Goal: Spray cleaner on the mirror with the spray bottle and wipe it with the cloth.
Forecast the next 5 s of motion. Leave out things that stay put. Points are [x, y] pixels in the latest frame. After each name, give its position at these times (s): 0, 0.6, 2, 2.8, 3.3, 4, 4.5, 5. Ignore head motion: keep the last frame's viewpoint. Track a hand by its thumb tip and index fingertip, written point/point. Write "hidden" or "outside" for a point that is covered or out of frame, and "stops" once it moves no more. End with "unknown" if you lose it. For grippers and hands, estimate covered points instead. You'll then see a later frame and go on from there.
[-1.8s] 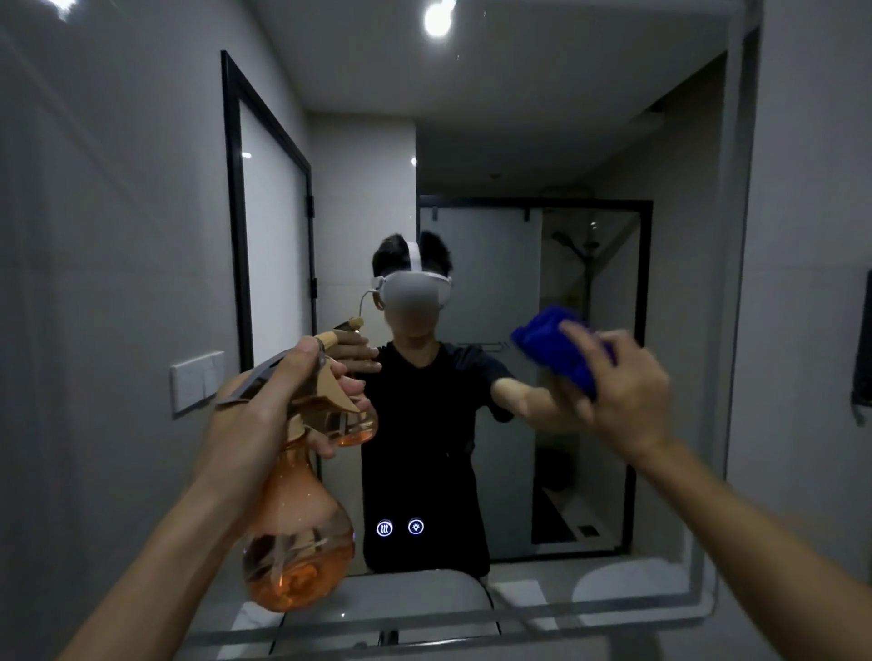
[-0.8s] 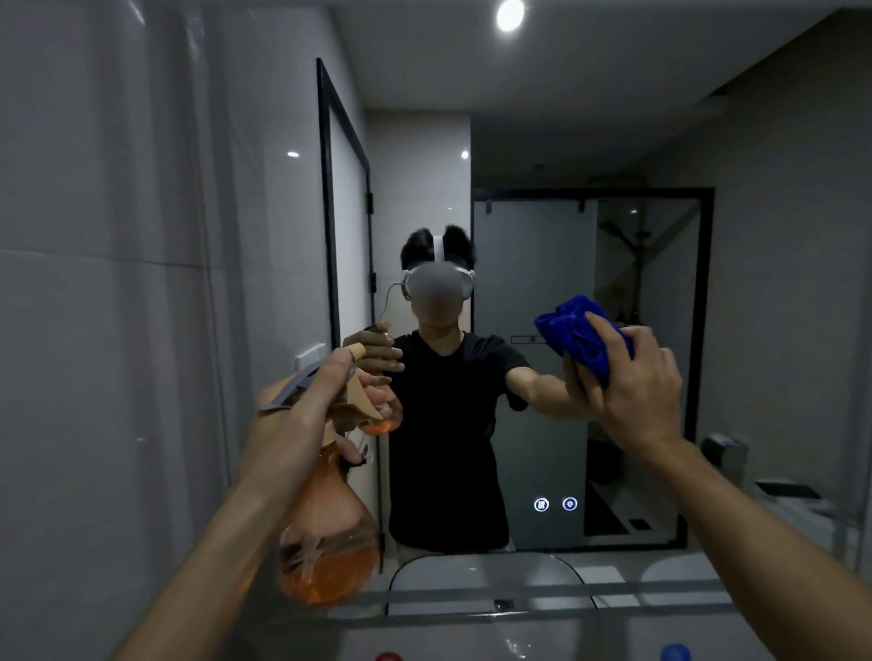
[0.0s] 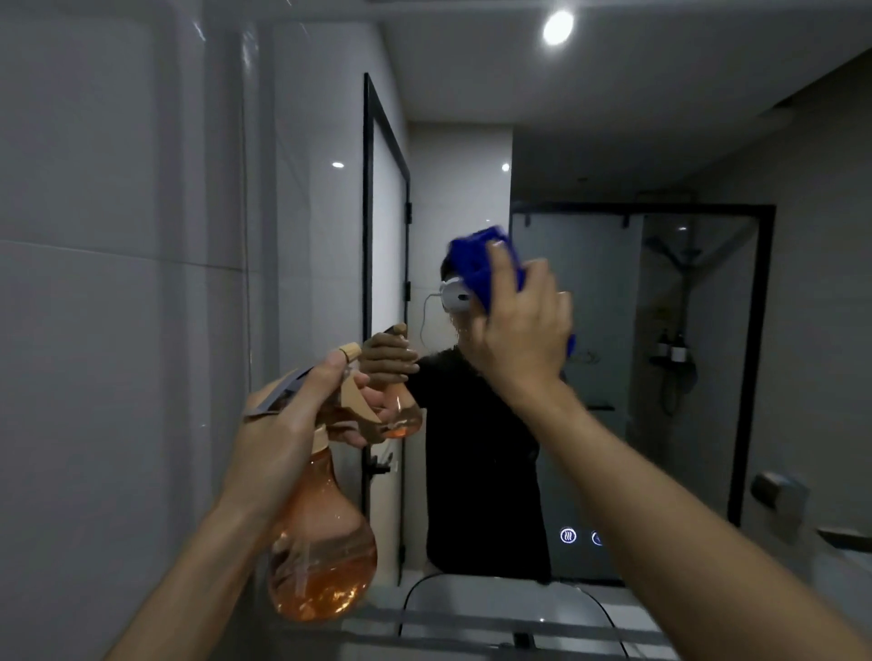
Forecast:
orange spray bottle: [319, 493] [302, 478] [182, 548] [144, 557] [100, 556] [160, 571] outside outside
blue cloth: [490, 273] [561, 222] [473, 321] [273, 377] [325, 221] [455, 357] [781, 475] outside
left hand: [336, 350]/[367, 375] [319, 338]/[351, 357] [194, 391]/[229, 424] [150, 404]/[200, 433] [95, 426]/[182, 436] [160, 411]/[218, 426] [482, 519]/[512, 532] outside
right hand: [479, 298]/[501, 247] [546, 237]/[579, 188] [464, 337]/[479, 290] [278, 403]/[260, 347] [313, 244]/[326, 193] [468, 383]/[464, 334] [771, 479]/[786, 424] outside

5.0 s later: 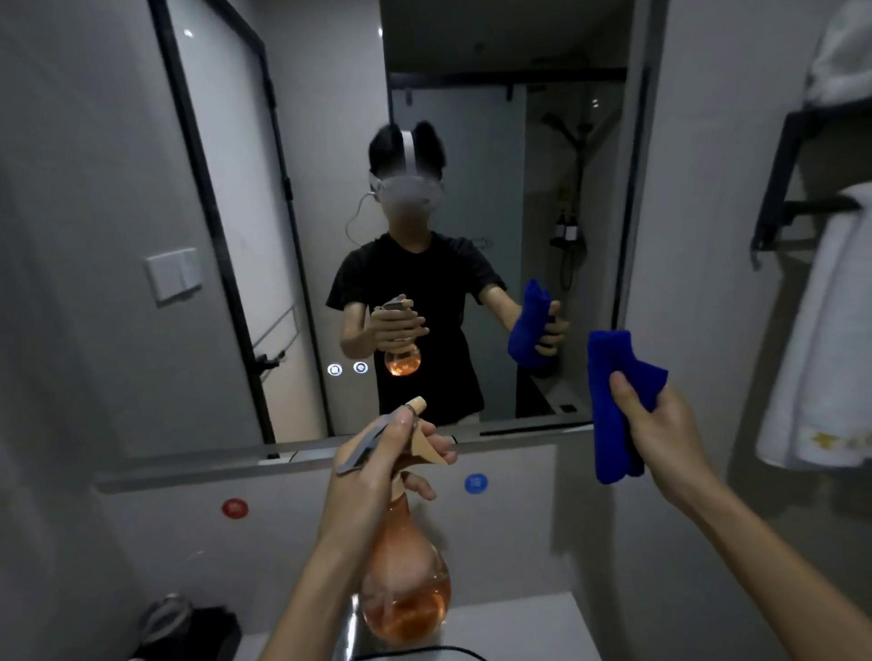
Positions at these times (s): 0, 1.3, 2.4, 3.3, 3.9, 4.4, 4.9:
orange spray bottle: [398, 532] [455, 498] [449, 487] [353, 520] [309, 499] [315, 496] [237, 536]
blue cloth: [620, 402] [532, 429] [586, 290] [521, 371] [447, 442] [427, 342] [472, 376]
left hand: [406, 409]/[432, 422] [453, 408]/[466, 420] [443, 398]/[463, 415] [349, 422]/[373, 440] [307, 408]/[333, 425] [303, 405]/[330, 418] [226, 431]/[260, 444]
right hand: [618, 375]/[610, 379] [534, 440]/[539, 411] [569, 297]/[609, 259] [521, 389]/[532, 340] [458, 450]/[443, 412] [423, 364]/[435, 316] [480, 402]/[487, 351]

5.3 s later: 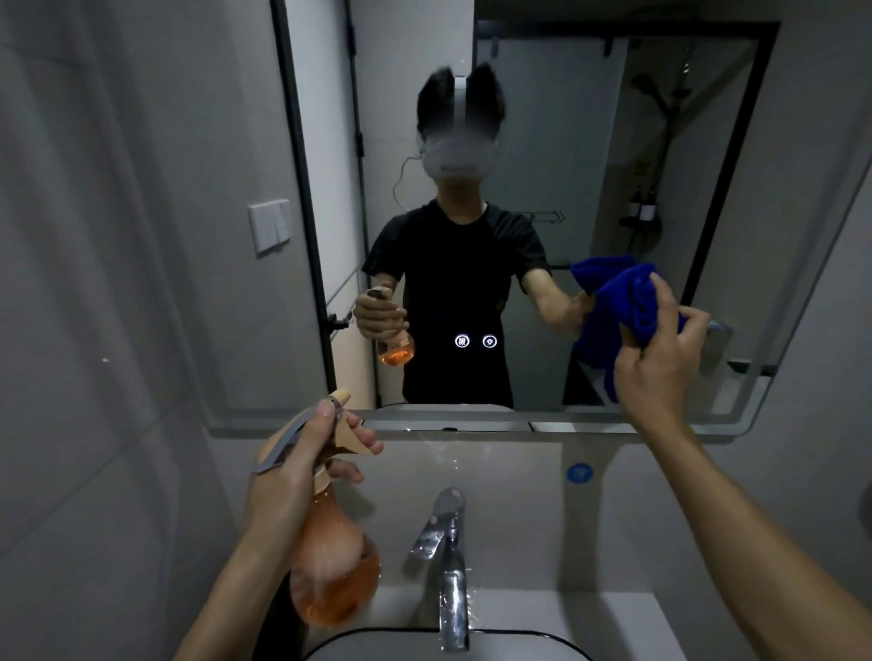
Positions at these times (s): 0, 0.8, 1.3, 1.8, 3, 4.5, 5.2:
orange spray bottle: [328, 518] [318, 488] [332, 487] [281, 509] [247, 483] [176, 517] [113, 499]
blue cloth: [635, 308] [440, 400] [477, 394] [462, 386] [404, 260] [388, 412] [324, 247]
left hand: [324, 398]/[355, 418] [320, 383]/[345, 398] [328, 384]/[354, 397] [290, 398]/[315, 415] [229, 371]/[268, 383] [178, 402]/[211, 407] [77, 390]/[129, 383]
right hand: [632, 332]/[659, 275] [431, 410]/[425, 385] [470, 411]/[482, 365] [473, 425]/[473, 364] [423, 267]/[403, 217] [396, 440]/[365, 391] [318, 263]/[319, 207]

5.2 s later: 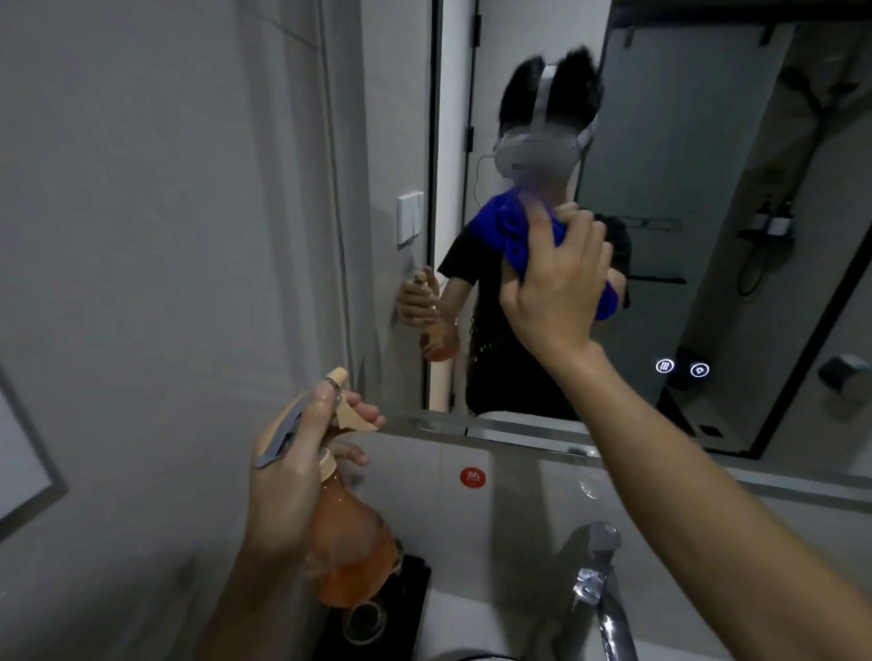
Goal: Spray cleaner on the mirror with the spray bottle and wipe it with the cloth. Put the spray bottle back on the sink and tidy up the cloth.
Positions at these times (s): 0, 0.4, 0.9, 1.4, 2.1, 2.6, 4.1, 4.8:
orange spray bottle: [342, 499] [316, 497] [329, 490] [312, 501] [285, 509] [293, 508] outside outside
blue cloth: [534, 245] [473, 440] [467, 252] [501, 376] [416, 426] [380, 241] outside outside
left hand: [320, 381]/[345, 375] [299, 386]/[333, 382] [315, 376]/[342, 366] [297, 383]/[333, 395] [285, 396]/[328, 406] [281, 385]/[322, 388] outside outside
right hand: [524, 263]/[536, 201] [470, 454]/[444, 415] [473, 262]/[470, 214] [502, 379]/[481, 339] [400, 438]/[380, 411] [389, 255]/[374, 205] outside outside

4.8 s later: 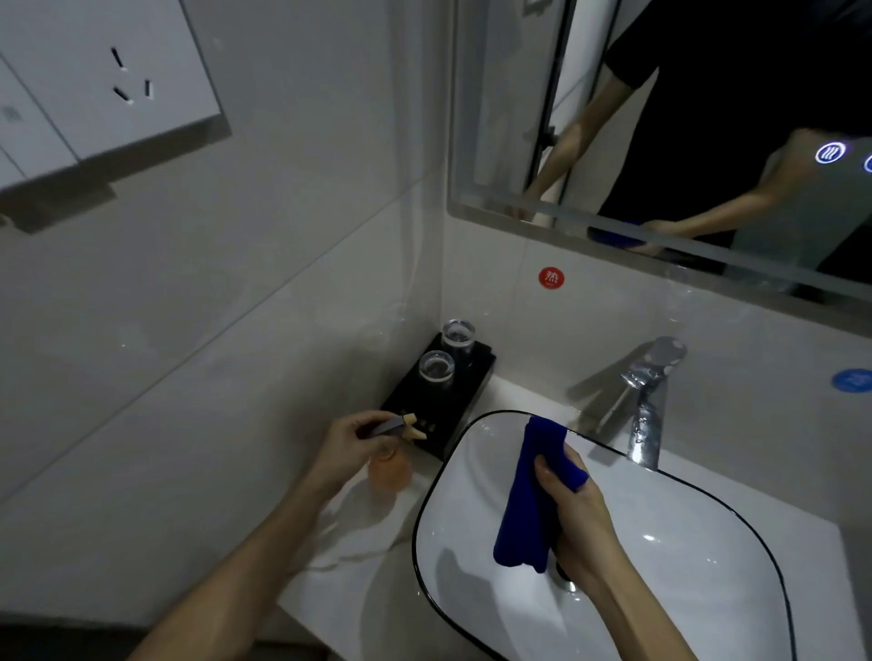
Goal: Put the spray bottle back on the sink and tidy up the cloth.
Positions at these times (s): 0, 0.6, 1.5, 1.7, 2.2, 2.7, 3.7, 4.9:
orange spray bottle: [390, 457] [398, 444] [430, 447] [430, 447] [430, 447] [430, 447] [430, 447] hidden
blue cloth: [535, 493] [561, 492] [605, 482] [612, 469] [615, 451] [641, 460] [676, 403] [823, 308]
left hand: [389, 448]/[401, 424] [385, 439]/[406, 420] [622, 501]/[598, 447] [594, 460]/[607, 446] [590, 408]/[610, 385] [620, 425]/[635, 398] [677, 394]/[680, 338] [789, 259]/[769, 238]
right hand: [532, 465]/[536, 438] [562, 464]/[567, 441] [627, 476]/[641, 437] [652, 453]/[665, 419] [682, 459]/[688, 420] [660, 434]/[660, 396] [743, 410]/[661, 405] outside

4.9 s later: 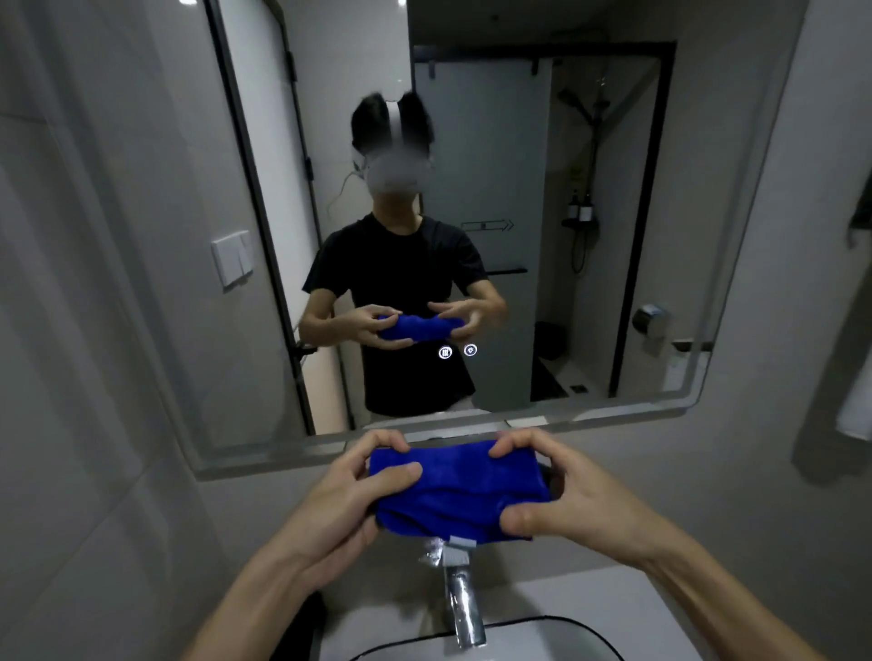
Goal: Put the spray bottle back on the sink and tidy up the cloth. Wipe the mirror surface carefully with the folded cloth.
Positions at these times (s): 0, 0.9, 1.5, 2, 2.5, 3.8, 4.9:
blue cloth: [458, 491] outside outside outside outside [708, 195] [660, 389]
left hand: [423, 468]/[409, 455] outside outside outside outside [679, 225]/[684, 188] [645, 414]/[649, 407]
right hand: [499, 524]/[491, 456] outside outside outside outside [715, 221]/[726, 170] [688, 430]/[678, 381]

